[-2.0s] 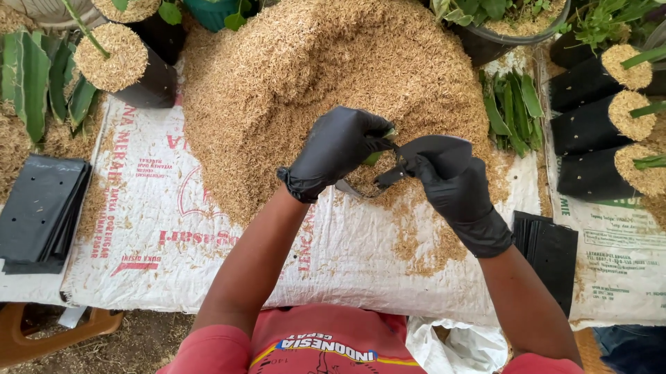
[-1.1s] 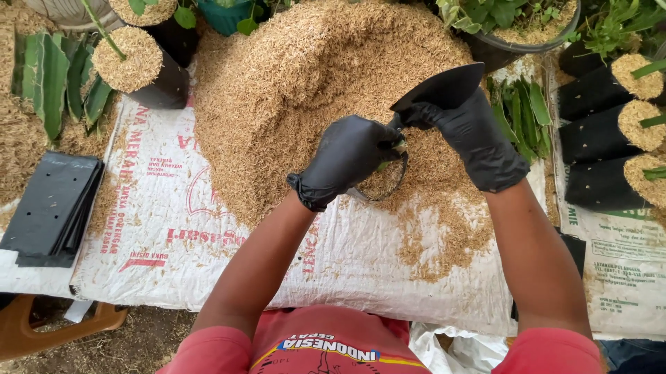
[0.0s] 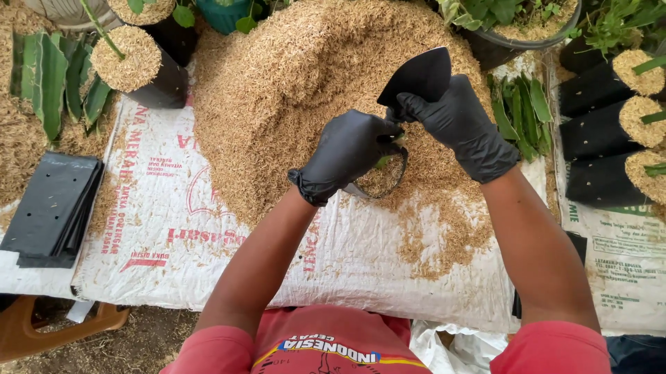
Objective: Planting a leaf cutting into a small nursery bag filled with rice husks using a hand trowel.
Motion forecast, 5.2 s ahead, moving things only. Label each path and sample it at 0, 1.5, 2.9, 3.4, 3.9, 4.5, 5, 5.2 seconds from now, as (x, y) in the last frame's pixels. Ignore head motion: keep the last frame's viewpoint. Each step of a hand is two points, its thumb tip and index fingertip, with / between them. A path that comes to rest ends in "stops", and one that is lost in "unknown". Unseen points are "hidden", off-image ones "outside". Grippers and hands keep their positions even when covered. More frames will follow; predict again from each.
black hand trowel: (414, 83) (397, 177) (495, 159) (437, 223) (478, 220) (440, 173) (442, 181) (444, 185)
left hand: (398, 151)/(402, 132) (401, 148)/(403, 134) (396, 151)/(398, 134) (367, 196)/(344, 137) (372, 208)/(341, 146) (372, 210)/(343, 144) stops
right hand: (400, 94)/(403, 92) (376, 168)/(372, 165) (492, 149)/(503, 143) (436, 226)/(461, 214) (480, 255)/(485, 233) (441, 177)/(465, 163) (443, 187)/(452, 183) (456, 196)/(457, 190)

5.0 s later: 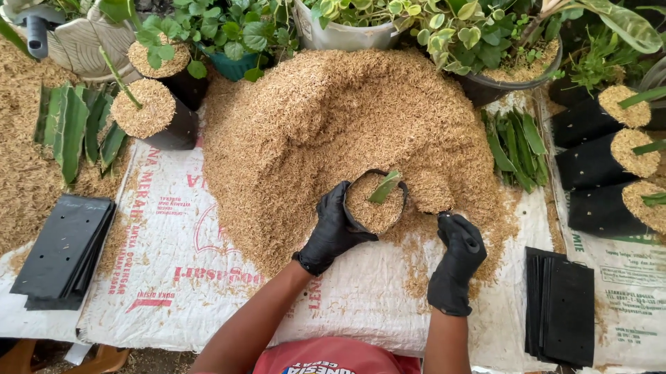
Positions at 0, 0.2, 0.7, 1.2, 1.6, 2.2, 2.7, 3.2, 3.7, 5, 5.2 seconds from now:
black hand trowel: (443, 214) (446, 219) (465, 238) (449, 245) (423, 238) (441, 199) (428, 205) (409, 234) (469, 236) (451, 195) (432, 184)
left hand: (376, 243)/(348, 181) (378, 242)/(349, 181) (377, 243)/(348, 183) (378, 240)/(347, 184) (377, 238)/(347, 182) (364, 236)/(348, 184) (373, 243)/(348, 183) stops
right hand: (444, 220)/(453, 216) (458, 228)/(459, 223) (479, 252)/(484, 245) (483, 264)/(480, 253) (445, 247)/(449, 238) (462, 215)/(467, 201) (463, 226)/(462, 221) (456, 260)/(454, 252) (517, 265)/(514, 263) (497, 205)/(489, 195) (474, 189)/(463, 176)

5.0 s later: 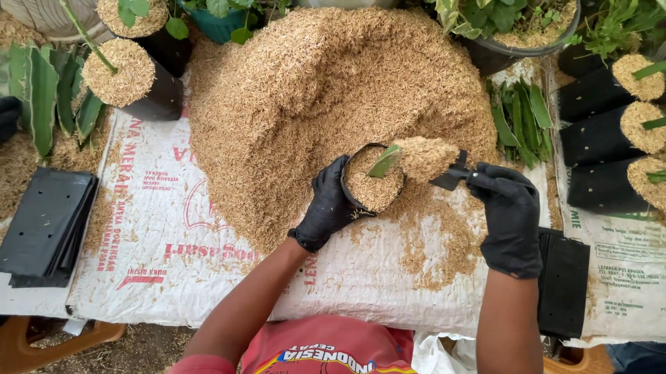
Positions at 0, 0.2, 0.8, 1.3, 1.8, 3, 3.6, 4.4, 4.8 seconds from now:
black hand trowel: (453, 171) (433, 160) (419, 141) (411, 136) (414, 141) (433, 186) (446, 226) (390, 196) (361, 196)
left hand: (369, 218)/(345, 157) (370, 216)/(345, 155) (375, 218)/(347, 155) (374, 218)/(342, 157) (374, 219)/(342, 157) (368, 218)/(341, 156) (370, 217)/(340, 158) (365, 217)/(357, 196) (350, 209)/(346, 168)
right hand: (500, 183)/(492, 172) (477, 165)/(467, 151) (465, 144)/(450, 131) (469, 148)/(472, 145) (473, 145)/(471, 141) (470, 188)/(462, 186) (492, 249)/(487, 241) (450, 234)/(436, 219) (402, 229)/(392, 220)

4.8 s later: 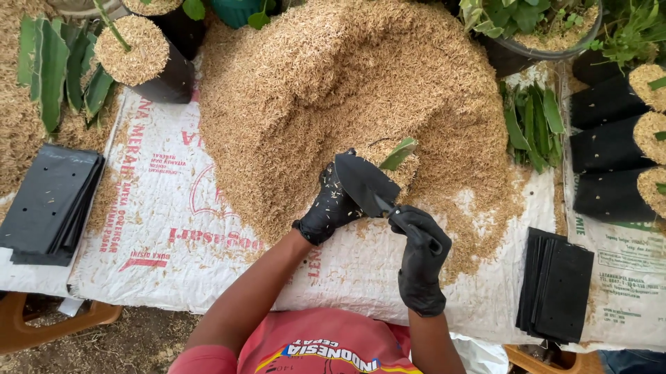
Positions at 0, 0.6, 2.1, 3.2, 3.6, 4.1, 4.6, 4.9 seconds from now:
black hand trowel: (374, 190) (424, 210) (387, 203) (443, 147) (401, 124) (474, 152) (405, 203) (416, 205)
left hand: (358, 203)/(356, 162) (391, 152)/(391, 134) (414, 162)/(407, 152) (418, 166)/(412, 156) (416, 165)/(412, 157) (416, 162)/(409, 152) stops
right hand: (413, 225)/(404, 216) (476, 237)/(471, 230) (435, 228)/(425, 226) (485, 166)/(484, 160) (433, 116)/(422, 111) (519, 186)/(520, 193) (453, 221)/(445, 215) (474, 228)/(464, 223)

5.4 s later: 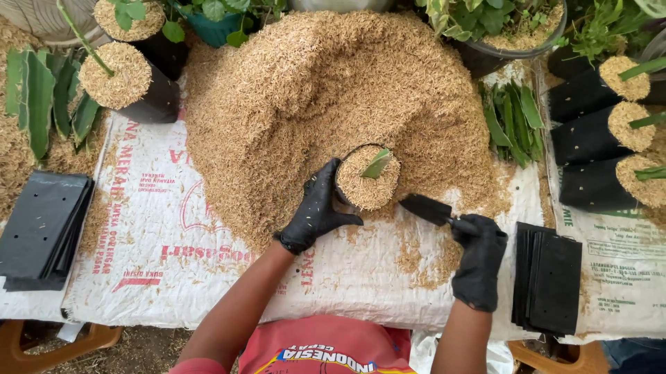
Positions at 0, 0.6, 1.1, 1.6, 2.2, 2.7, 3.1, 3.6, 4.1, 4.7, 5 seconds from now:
black hand trowel: (434, 212) (451, 194) (437, 172) (416, 151) (406, 147) (406, 147) (408, 163) (399, 189) (417, 165) (422, 152) (453, 210)
left hand: (365, 227)/(339, 160) (370, 218)/(342, 156) (365, 222)/(338, 160) (352, 210)/(325, 158) (393, 163)/(394, 153) (393, 165)/(389, 163) (391, 165)/(390, 160) (393, 167)/(390, 165) (391, 167)/(390, 159) (393, 169)/(397, 153) (360, 199)/(327, 147)
right hand: (478, 221)/(470, 221) (498, 217)/(495, 209) (482, 194)/(480, 188) (457, 170)/(460, 162) (452, 144)/(444, 140) (455, 158)/(445, 152) (447, 192)/(440, 184) (408, 234)/(410, 225) (459, 188)/(455, 188) (470, 165)/(464, 163) (516, 205)/(501, 215)

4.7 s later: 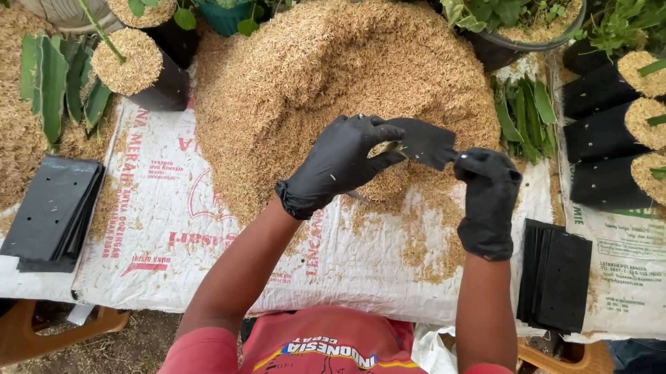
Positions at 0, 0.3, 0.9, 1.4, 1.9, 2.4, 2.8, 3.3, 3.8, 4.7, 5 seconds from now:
black hand trowel: (431, 144) (460, 205) (448, 185) (448, 163) (421, 135) (429, 131) (427, 137) (412, 151) (444, 205) (422, 134) (406, 118)
left hand: (401, 160)/(406, 143) (367, 188)/(335, 135) (406, 202)/(353, 143) (397, 204)/(363, 136) (392, 208)/(366, 146) (395, 206)/(362, 146) (395, 208)/(362, 148) (386, 208)/(362, 145) (391, 206)/(352, 135) (384, 206)/(348, 142) (391, 205)/(352, 143)
right hand: (479, 159)/(474, 156) (524, 201)/(509, 211) (482, 201)/(483, 200) (494, 184)/(496, 175) (463, 155)/(470, 146) (484, 153)/(486, 146) (485, 148)/(482, 146) (446, 166)/(452, 166) (494, 200)/(488, 205) (475, 139)/(476, 134) (467, 111)/(465, 111)

